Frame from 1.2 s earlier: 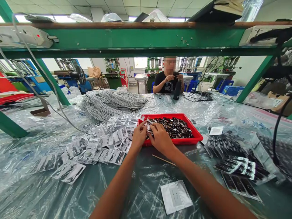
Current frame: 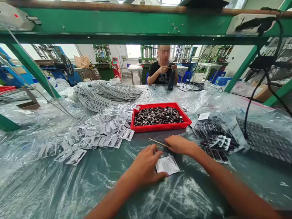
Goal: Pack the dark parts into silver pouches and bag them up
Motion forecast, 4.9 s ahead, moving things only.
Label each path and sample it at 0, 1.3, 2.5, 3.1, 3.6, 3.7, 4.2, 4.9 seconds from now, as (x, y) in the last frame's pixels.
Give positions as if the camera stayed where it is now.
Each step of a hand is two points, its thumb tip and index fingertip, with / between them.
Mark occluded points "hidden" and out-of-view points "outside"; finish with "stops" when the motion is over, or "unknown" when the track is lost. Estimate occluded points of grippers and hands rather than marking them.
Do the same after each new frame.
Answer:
wooden stick: (161, 144) (164, 126) (166, 127) (173, 124) (164, 126) (166, 142) stops
silver pouch: (167, 165) (158, 149) (159, 149) (161, 147) (155, 146) (151, 147) (147, 113) (150, 117)
left hand: (166, 174)/(163, 154) (162, 156)/(154, 147) (161, 152)/(157, 146) (162, 152)/(157, 144) (157, 155)/(153, 144) (155, 147)/(151, 142) (148, 110)/(147, 109) (150, 113)/(151, 112)
right hand: (172, 147)/(169, 148) (154, 127)/(159, 140) (154, 129)/(159, 140) (161, 124)/(166, 135) (163, 134)/(167, 140) (169, 141)/(169, 140) (149, 114)/(146, 108) (154, 114)/(150, 107)

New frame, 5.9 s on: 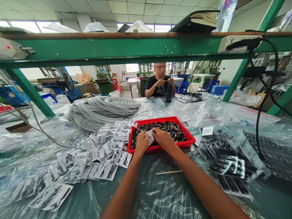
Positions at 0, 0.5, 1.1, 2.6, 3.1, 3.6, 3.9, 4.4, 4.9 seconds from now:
wooden stick: (171, 172) (171, 172) (171, 172) (171, 172) (171, 172) (188, 166) (202, 150) (166, 191) (152, 206)
silver pouch: hidden hidden hidden hidden hidden hidden hidden (148, 172) (147, 184)
left hand: (147, 134)/(150, 135) (146, 130)/(146, 130) (143, 131)/(145, 130) (150, 131)/(146, 128) (115, 125)/(113, 122) (118, 174)/(118, 166) (117, 217)/(121, 205) outside/(130, 212) (147, 196)/(148, 168)
right hand: (153, 134)/(152, 132) (149, 134)/(146, 129) (158, 131)/(154, 128) (146, 131)/(146, 130) (159, 127)/(153, 123) (192, 168)/(190, 164) (204, 151)/(205, 146) (151, 191)/(147, 176) (153, 194)/(144, 174)

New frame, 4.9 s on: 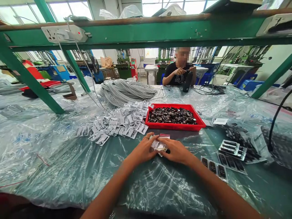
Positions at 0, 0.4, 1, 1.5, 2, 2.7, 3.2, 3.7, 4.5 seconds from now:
wooden stick: (161, 155) (157, 147) (150, 134) (147, 135) (151, 136) (158, 131) (163, 139) (156, 154) (156, 154)
silver pouch: (157, 145) (144, 154) (145, 155) (141, 154) (144, 156) (147, 155) (147, 155) (146, 143) (162, 114)
silver pouch with red band: hidden (172, 139) (182, 132) stops
silver pouch: hidden (177, 148) (184, 141) stops
left hand: (157, 152)/(159, 136) (138, 162)/(148, 151) (147, 162)/(145, 150) (145, 159)/(139, 147) (146, 159)/(144, 149) (149, 160)/(146, 150) (149, 160)/(145, 150) (144, 140)/(140, 137) (164, 109)/(162, 108)
right hand: (161, 151)/(156, 138) (179, 144)/(172, 134) (142, 128)/(144, 143) (137, 135)/(141, 149) (140, 140)/(147, 149) (146, 138)/(152, 146) (148, 141)/(156, 151) (153, 141)/(150, 131) (165, 110)/(163, 110)

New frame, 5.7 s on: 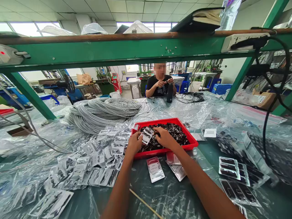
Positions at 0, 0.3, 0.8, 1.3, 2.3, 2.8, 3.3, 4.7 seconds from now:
wooden stick: (146, 204) (146, 204) (146, 204) (146, 204) (146, 210) (188, 171) (150, 161) (158, 148)
silver pouch: (147, 135) (147, 131) (147, 128) (145, 130) hidden hidden hidden hidden
silver pouch with red band: (155, 169) (155, 169) (155, 169) (155, 169) (155, 169) (154, 180) (150, 175) (149, 175)
left hand: (145, 136)/(144, 136) (146, 134)/(146, 132) (146, 134)/(146, 133) (141, 134)/(141, 133) (129, 179)/(137, 171) (151, 201)/(147, 173) (150, 186)/(144, 170) (153, 185)/(142, 171)
right hand: (157, 135)/(152, 129) (145, 138)/(143, 132) (148, 137)/(144, 132) (154, 133)/(150, 134) outside (195, 196)/(197, 203) (144, 149)/(150, 162) (147, 151)/(155, 163)

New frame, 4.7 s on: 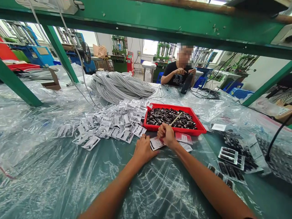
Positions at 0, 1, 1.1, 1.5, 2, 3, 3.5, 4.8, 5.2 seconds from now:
wooden stick: (172, 123) (171, 125) (174, 125) (170, 129) (164, 151) (171, 151) stops
silver pouch with red band: (156, 143) (156, 143) (157, 143) (157, 143) (141, 154) (161, 113) (162, 110) (158, 111) (158, 112)
left hand: (159, 150)/(151, 139) (158, 148)/(154, 140) (159, 148)/(155, 140) (159, 148)/(154, 140) (142, 150)/(140, 149) (164, 110)/(162, 107) (164, 108)/(160, 108) (160, 108)/(158, 106) (160, 106)/(158, 108)
right hand: (161, 123)/(166, 134) (160, 123)/(161, 133) (163, 123)/(164, 133) (159, 129)/(163, 140) (172, 153)/(166, 150) (163, 110)/(161, 110) (163, 110)/(162, 106) (161, 112)/(158, 108) (159, 112)/(158, 106)

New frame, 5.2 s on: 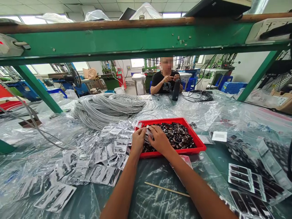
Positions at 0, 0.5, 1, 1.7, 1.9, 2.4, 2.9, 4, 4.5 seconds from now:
silver pouch with red band: (148, 134) (149, 138) (151, 139) (151, 125) (151, 126) (150, 130) (149, 127) (149, 126) (151, 126)
right hand: (149, 134)/(146, 127) (161, 131)/(155, 129) (149, 134)/(149, 134) (153, 131)/(148, 126) (148, 133)/(147, 127) (146, 133)/(148, 134) (149, 132)/(148, 129) (151, 131)/(148, 132) (150, 131)/(148, 132)

